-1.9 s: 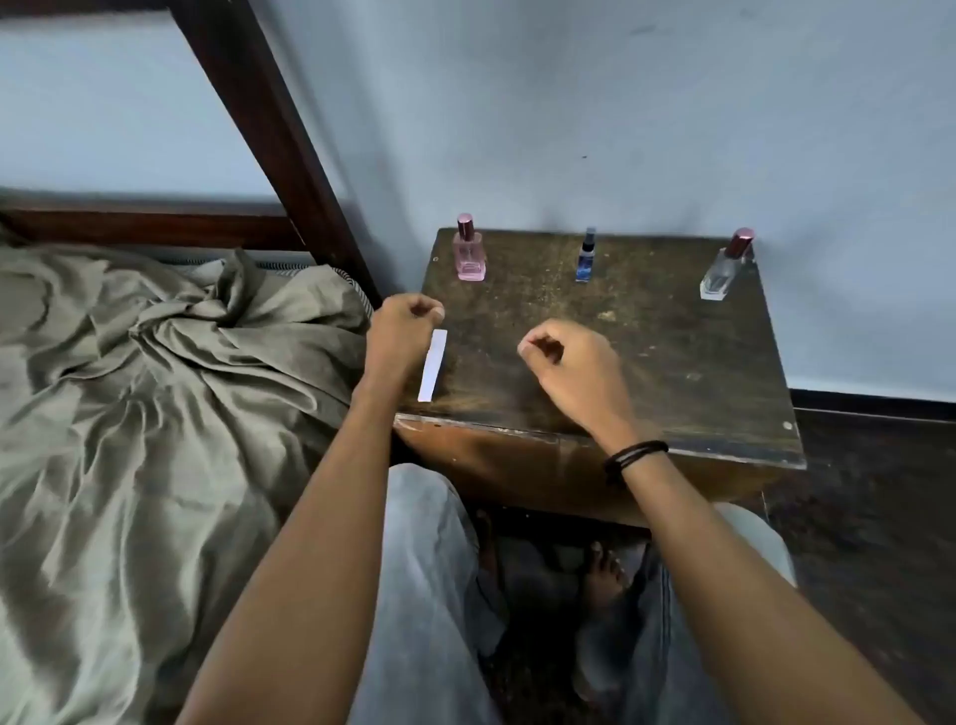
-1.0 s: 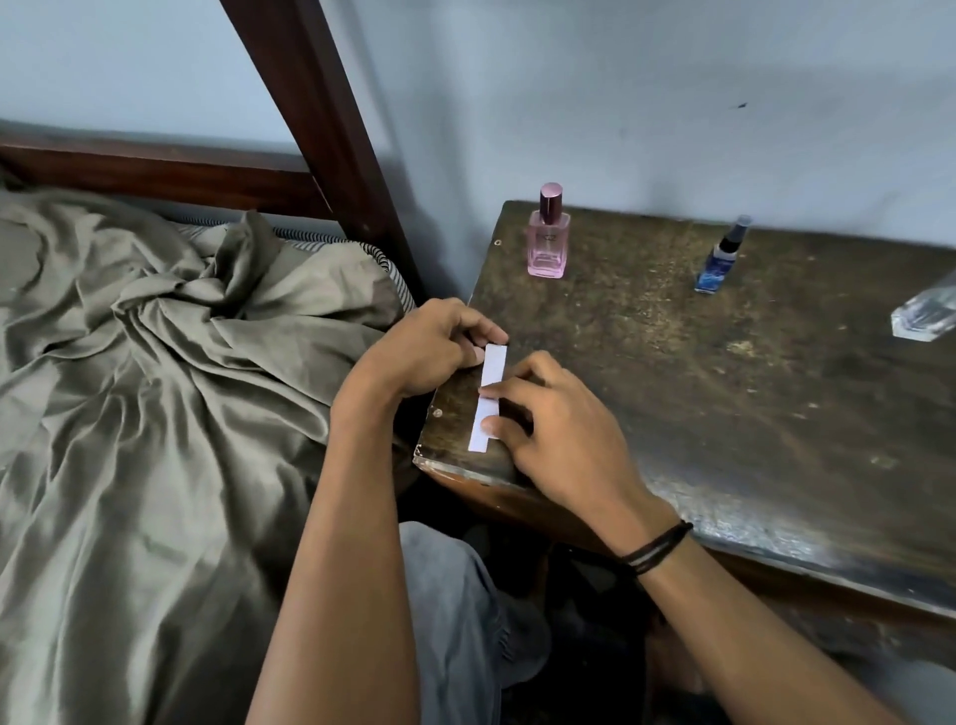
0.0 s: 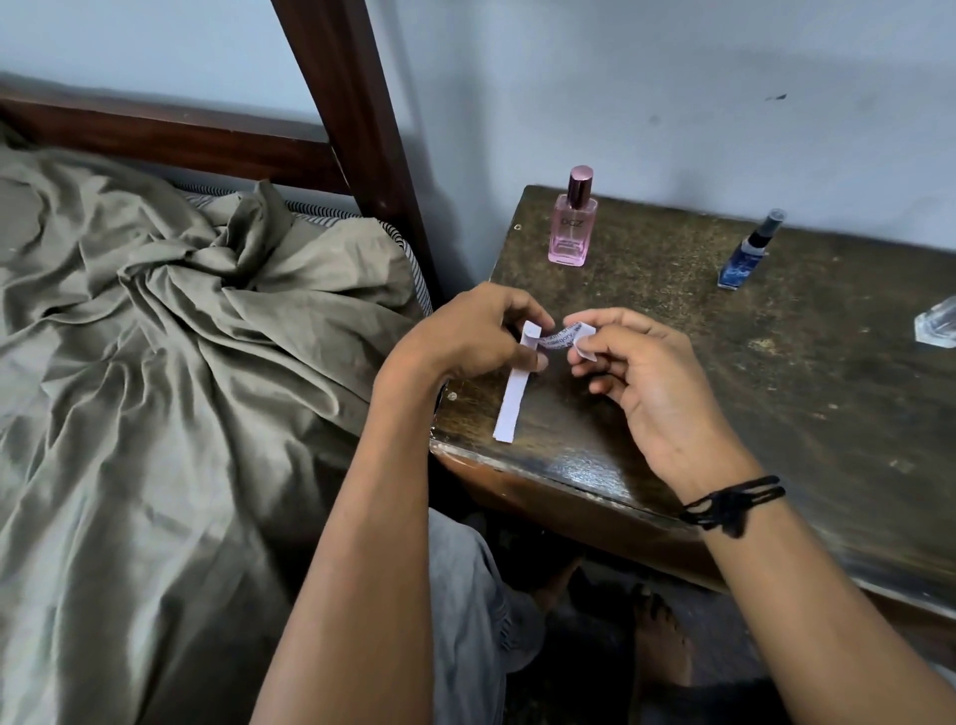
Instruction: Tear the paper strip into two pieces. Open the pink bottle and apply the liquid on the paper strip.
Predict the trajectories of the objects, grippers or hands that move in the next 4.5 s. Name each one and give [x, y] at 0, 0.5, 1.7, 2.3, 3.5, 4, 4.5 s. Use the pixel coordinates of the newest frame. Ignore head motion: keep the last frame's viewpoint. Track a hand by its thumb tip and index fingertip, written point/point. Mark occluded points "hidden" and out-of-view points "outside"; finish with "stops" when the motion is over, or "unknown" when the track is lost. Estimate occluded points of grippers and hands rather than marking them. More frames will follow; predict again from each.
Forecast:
white paper strip with notched end: [571, 335] [579, 337] [595, 344] [638, 292] [603, 369] stops
white paper strip: [515, 386] [516, 385] [515, 395] [483, 396] [562, 396] stops
pink glass perfume bottle: [572, 230] [572, 230] [572, 230] [572, 230] [572, 230] [575, 220] [627, 280]
metallic pink bottle cap: [580, 185] [580, 185] [580, 185] [580, 185] [580, 185] [576, 188] [613, 212]
left hand: [542, 367]/[550, 334] [550, 340]/[561, 323] [544, 353]/[563, 325] [508, 348]/[529, 318] [577, 235]/[513, 184] [599, 224]/[581, 206] [628, 273]/[629, 245]
right hand: [577, 348]/[562, 326] [584, 288]/[570, 320] [581, 336]/[599, 310] [647, 308]/[660, 283] [619, 311]/[622, 331] [623, 299]/[624, 317] [683, 252]/[656, 280]

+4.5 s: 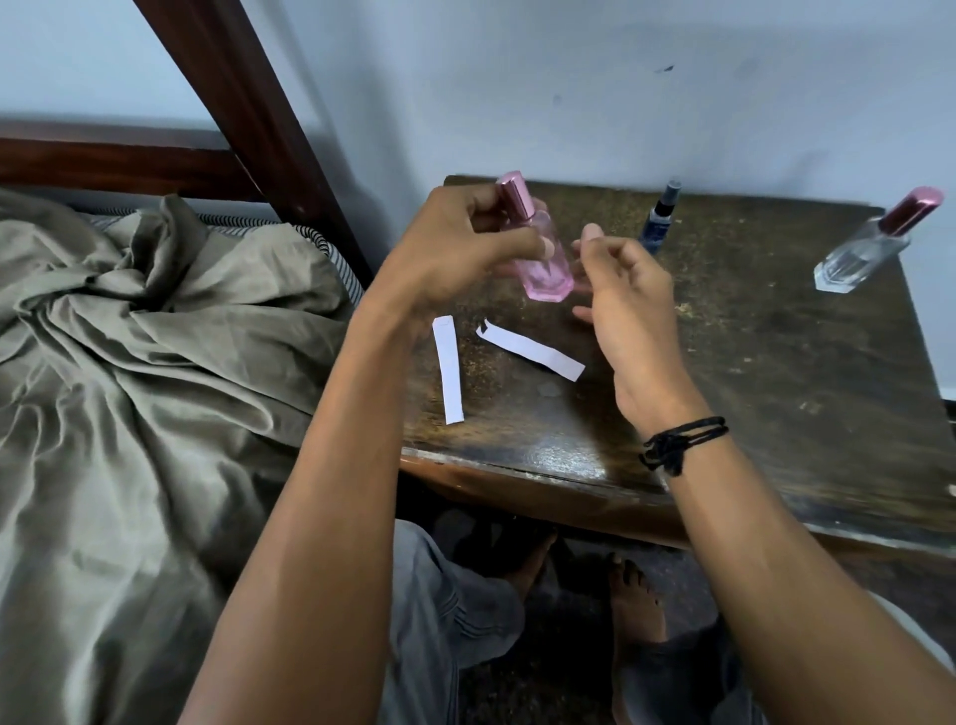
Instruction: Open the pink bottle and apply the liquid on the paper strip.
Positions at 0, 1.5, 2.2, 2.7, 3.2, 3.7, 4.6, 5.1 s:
white paper strip with notched end: [530, 350] [530, 350] [530, 350] [537, 354] [534, 349] [563, 336] [556, 338] [553, 332]
pink glass perfume bottle: [541, 260] [594, 266] [595, 260] [621, 287] [627, 300] [655, 319] [612, 321] [598, 325]
metallic pink bottle cap: [515, 194] [462, 235] [489, 267] [489, 266] [489, 266] hidden hidden hidden
left hand: [537, 253]/[537, 225] [483, 248]/[471, 236] [479, 283]/[477, 246] [505, 335]/[484, 295] [488, 320]/[488, 299] [506, 314]/[524, 312] [525, 292]/[535, 282] [528, 300]/[539, 286]
right hand: [587, 227]/[568, 257] [615, 219]/[576, 241] [598, 227]/[589, 222] [620, 240]/[586, 210] [626, 253]/[584, 235] [649, 270]/[599, 251] [578, 320]/[576, 276] [559, 343]/[579, 261]

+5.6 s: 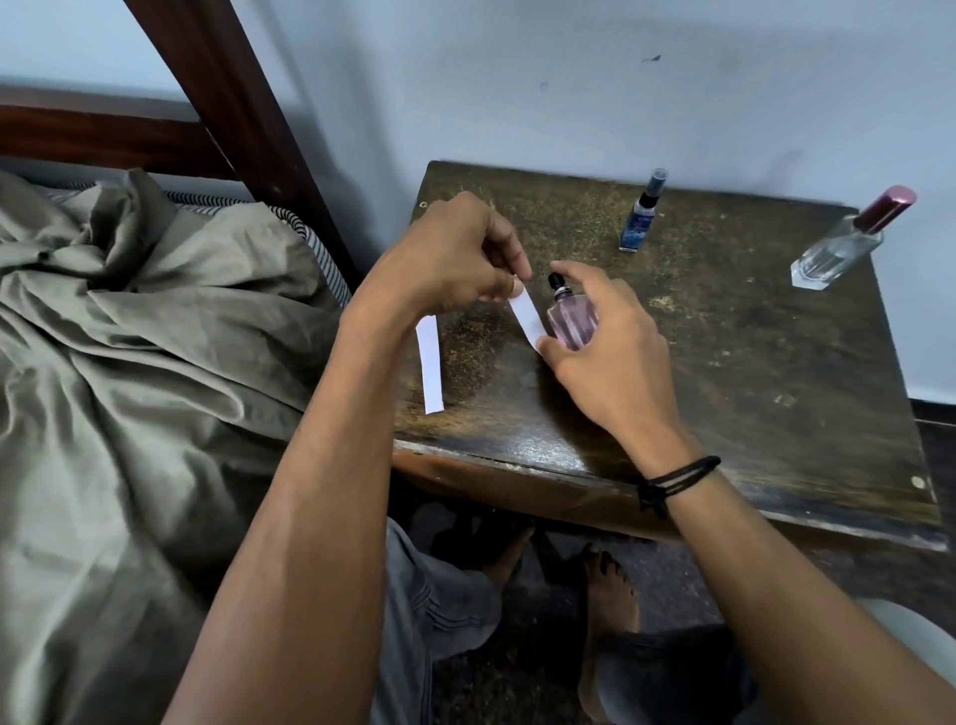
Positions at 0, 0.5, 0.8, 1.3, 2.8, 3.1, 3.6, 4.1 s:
pink glass perfume bottle: [572, 320] [624, 311] [622, 320] [569, 334] [568, 353] [567, 350] [570, 363] [569, 355]
left hand: [510, 292]/[521, 284] [513, 278]/[523, 270] [509, 280]/[515, 273] [506, 287]/[507, 278] [494, 284]/[497, 275] stops
right hand: [540, 339]/[557, 258] [615, 261]/[585, 245] [608, 270]/[576, 251] [540, 332]/[535, 286] [538, 350]/[537, 309] [540, 350]/[541, 312] [543, 363]/[542, 321] [543, 354]/[548, 315]

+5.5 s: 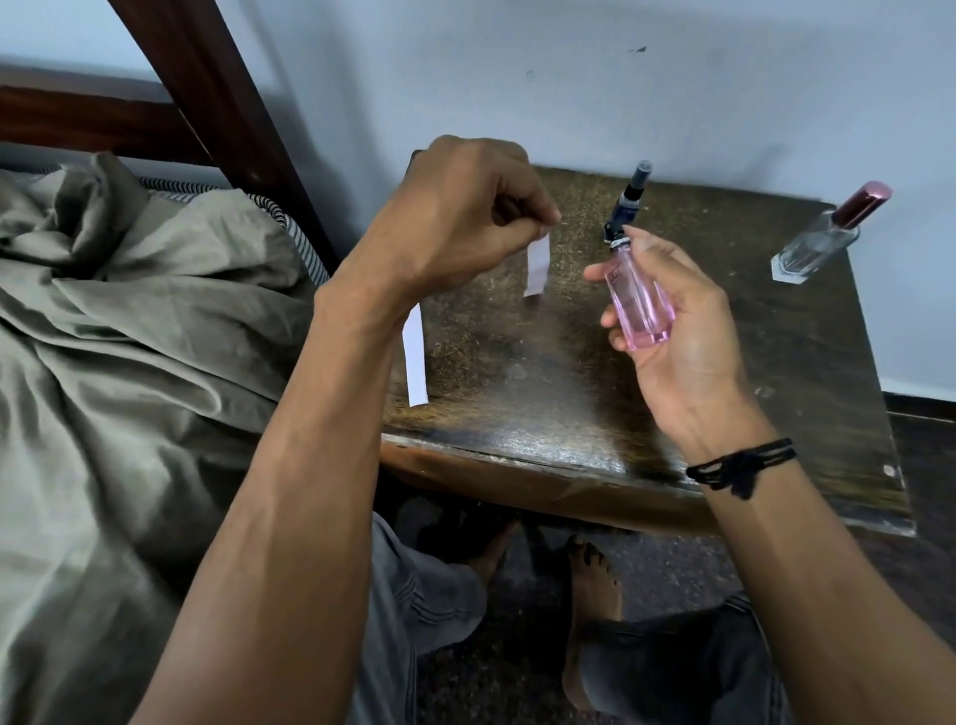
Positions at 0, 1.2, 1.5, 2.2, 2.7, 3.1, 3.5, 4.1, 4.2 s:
white paper strip with notched end: [538, 265] [530, 317] stops
pink glass perfume bottle: [639, 300] [630, 299] [628, 300] [622, 298] [606, 307] [592, 308] [592, 303] [618, 268] [623, 282]
metallic pink bottle cap: hidden hidden hidden [457, 236] [529, 237] [550, 256] [558, 259] [583, 221] [594, 221]
left hand: [544, 223]/[549, 222] [519, 263]/[532, 253] [523, 256]/[526, 247] [471, 255]/[476, 229] [520, 236]/[525, 223] [545, 258]/[546, 236] [557, 258]/[555, 245] [588, 226]/[581, 190] [594, 227]/[586, 188]
right hand: [634, 248]/[618, 235] [623, 248]/[611, 239] [622, 246]/[613, 246] [610, 257]/[603, 259] [593, 266]/[587, 261] [572, 267]/[579, 265] [580, 261]/[587, 270] [576, 276]/[607, 241] [578, 273]/[610, 242]

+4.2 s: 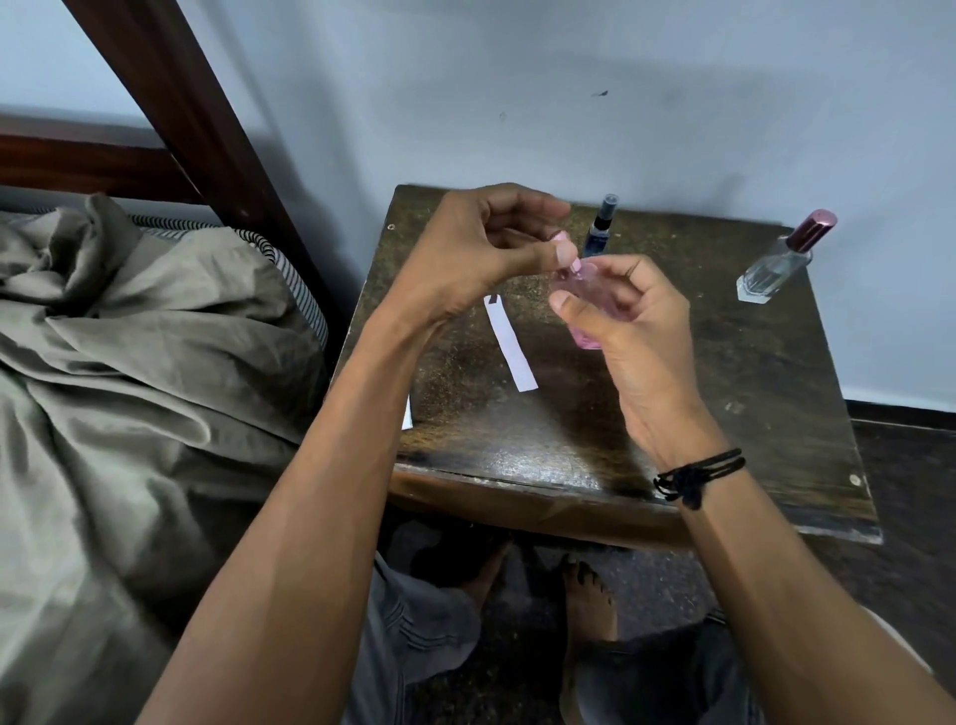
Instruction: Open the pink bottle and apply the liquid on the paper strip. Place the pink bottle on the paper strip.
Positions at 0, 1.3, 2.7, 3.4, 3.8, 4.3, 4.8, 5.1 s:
white paper strip with notched end: [511, 344] [513, 343] [485, 317] [445, 276] [434, 271] [435, 278] [434, 277] [429, 288]
metallic pink bottle cap: [565, 251] [611, 271] stops
left hand: [563, 258]/[555, 221] [493, 294]/[498, 291] [473, 268]/[486, 237] [406, 264]/[402, 253] [416, 291]/[407, 278] [428, 306]/[413, 290] [424, 308]/[414, 290] [406, 288]/[401, 278]
right hand: [551, 301]/[580, 270] [589, 339]/[645, 277] [490, 274]/[496, 271] [455, 239]/[459, 235] [443, 239]/[448, 237] [447, 242]/[455, 236] [449, 243]/[449, 240] [433, 252]/[428, 248]

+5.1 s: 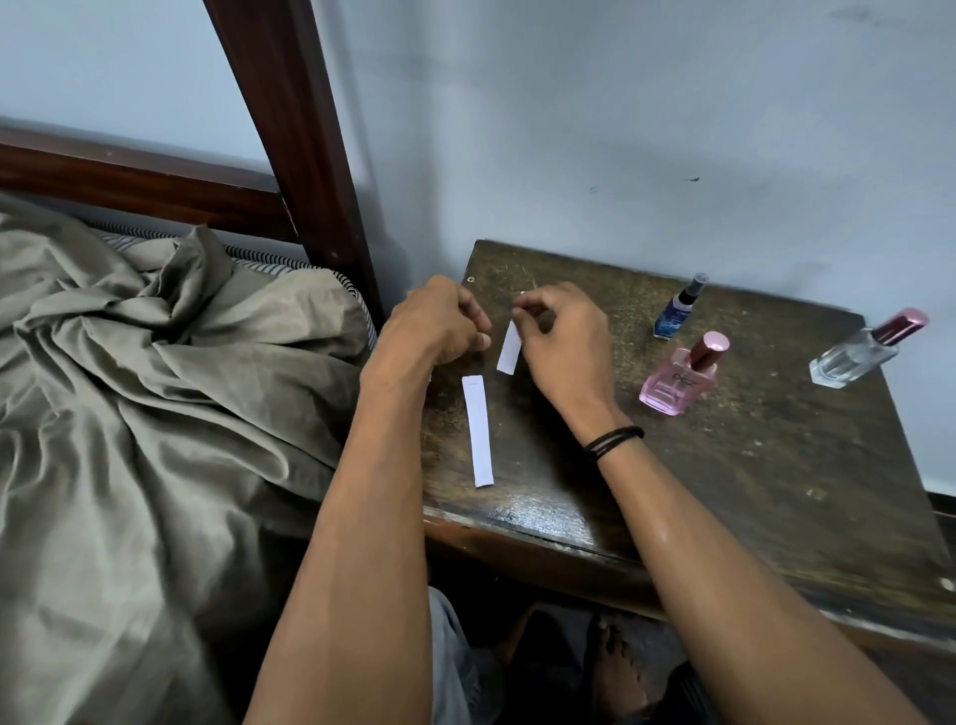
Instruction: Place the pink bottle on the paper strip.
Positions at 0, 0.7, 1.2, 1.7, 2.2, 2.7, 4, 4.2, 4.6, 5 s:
pink glass perfume bottle: [677, 383] [677, 383] [677, 380] [603, 316] [540, 288] [537, 284] stops
metallic pink bottle cap: [708, 350] [708, 350] [703, 349] [637, 286] [552, 258] [553, 247] [544, 246] stops
left hand: [487, 342]/[486, 333] [488, 348]/[492, 343] [498, 364]/[504, 354] [503, 362]/[498, 353] [506, 366]/[486, 339] [506, 368]/[488, 341] [506, 368]/[495, 349] stops
right hand: [519, 310]/[514, 306] [652, 504]/[677, 499] [652, 419]/[682, 397] [579, 335]/[599, 322] [527, 307]/[544, 300] [530, 301]/[544, 294] [528, 303]/[540, 290] stops

